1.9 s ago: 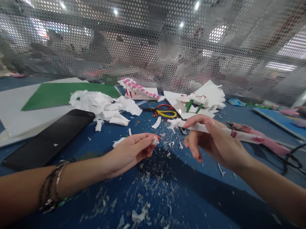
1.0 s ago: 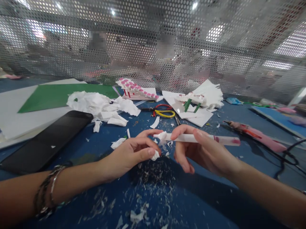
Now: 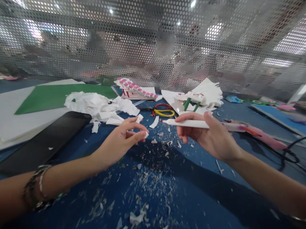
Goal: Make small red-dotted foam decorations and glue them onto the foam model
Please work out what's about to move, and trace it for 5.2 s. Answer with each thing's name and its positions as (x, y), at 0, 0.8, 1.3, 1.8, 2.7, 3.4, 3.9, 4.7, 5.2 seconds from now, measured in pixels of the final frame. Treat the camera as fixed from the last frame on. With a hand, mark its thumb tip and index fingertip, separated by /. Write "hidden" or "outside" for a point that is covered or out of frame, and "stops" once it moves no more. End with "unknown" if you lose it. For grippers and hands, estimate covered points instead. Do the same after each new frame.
white marker with red tip: (206, 125) (187, 138) (198, 134) (191, 133) (191, 138) (173, 154) (188, 140) (179, 138) (175, 139)
small white foam decoration: (145, 134) (152, 149) (146, 140) (147, 137) (148, 140) (153, 155) (149, 141) (147, 136) (145, 137)
left hand: (148, 131)/(147, 135) (157, 143)/(158, 143) (152, 139)/(153, 140) (151, 139)/(152, 136) (151, 143)/(153, 140) (153, 159)/(153, 156) (150, 142)/(154, 141) (145, 134)/(150, 134) (144, 132)/(150, 135)
right hand: (202, 110)/(179, 124) (184, 129)/(167, 131) (191, 127)/(172, 125) (188, 126)/(173, 127) (176, 131)/(169, 127) (158, 152)/(161, 153) (173, 133)/(173, 134) (182, 121)/(172, 144) (173, 137)/(164, 138)

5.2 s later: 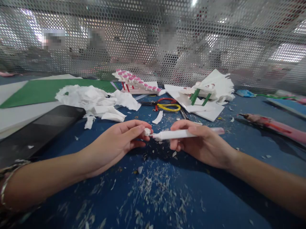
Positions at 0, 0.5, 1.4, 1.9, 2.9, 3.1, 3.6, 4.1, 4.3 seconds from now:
left hand: (146, 127)/(153, 130) (145, 128)/(150, 130) (145, 128)/(148, 131) (144, 127)/(149, 128) (147, 130)/(150, 122) (146, 129)/(151, 124) (147, 130)/(153, 127) (150, 132)/(155, 131) (149, 131)/(154, 131)
right hand: (185, 131)/(173, 133) (183, 129)/(172, 128) (181, 130)/(169, 130) (181, 129)/(167, 129) (185, 128)/(170, 128) (183, 128)/(168, 128) (183, 130)/(167, 131) (184, 130)/(169, 132) (185, 130)/(170, 132)

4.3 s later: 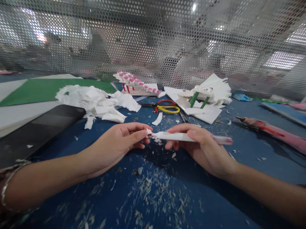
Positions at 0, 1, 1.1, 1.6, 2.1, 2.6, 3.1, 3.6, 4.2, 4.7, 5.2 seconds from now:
left hand: (149, 132)/(154, 132) (148, 131)/(153, 131) (149, 131)/(154, 131) (146, 130)/(152, 130) (149, 131)/(153, 129) (148, 127)/(154, 128) (151, 131)/(155, 127) (152, 132)/(151, 127) (152, 131)/(152, 130) (153, 137)/(153, 129) (152, 134)/(155, 133)

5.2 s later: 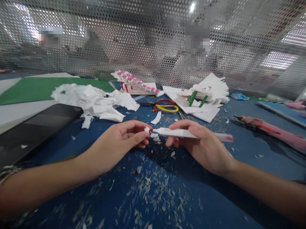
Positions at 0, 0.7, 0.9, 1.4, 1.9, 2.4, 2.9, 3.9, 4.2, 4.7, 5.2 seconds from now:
white marker with red tip: (192, 134) (193, 134) (191, 135) (193, 133) (193, 136) (192, 137) (193, 137) (197, 136) (197, 138) (197, 141) (199, 143)
right hand: (185, 128)/(172, 130) (185, 128)/(171, 130) (185, 129)/(171, 131) (186, 127)/(172, 129) (185, 129)/(170, 132) (186, 129)/(171, 133) (187, 130)/(171, 133) (188, 130)/(173, 134) (187, 131)/(172, 133) (188, 133)/(172, 135) (188, 136)/(170, 138)

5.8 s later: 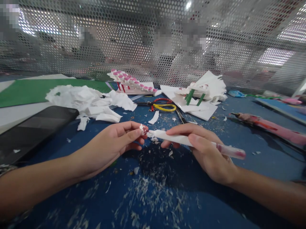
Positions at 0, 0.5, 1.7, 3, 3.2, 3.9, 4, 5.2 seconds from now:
right hand: (186, 134)/(168, 135) (185, 135)/(167, 134) (184, 136)/(166, 137) (184, 135)/(166, 136) (183, 137)/(164, 139) (186, 136)/(168, 138) (186, 136)/(169, 138) (192, 132)/(172, 134)

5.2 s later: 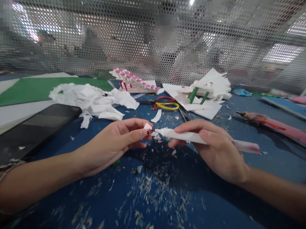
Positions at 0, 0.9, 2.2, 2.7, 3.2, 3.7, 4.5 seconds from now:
white marker with red tip: (206, 139) hidden hidden hidden (267, 138) (204, 137) (199, 142)
left hand: (151, 131)/(155, 131) (150, 128)/(152, 128) (151, 131)/(152, 130) (148, 125)/(151, 132) stops

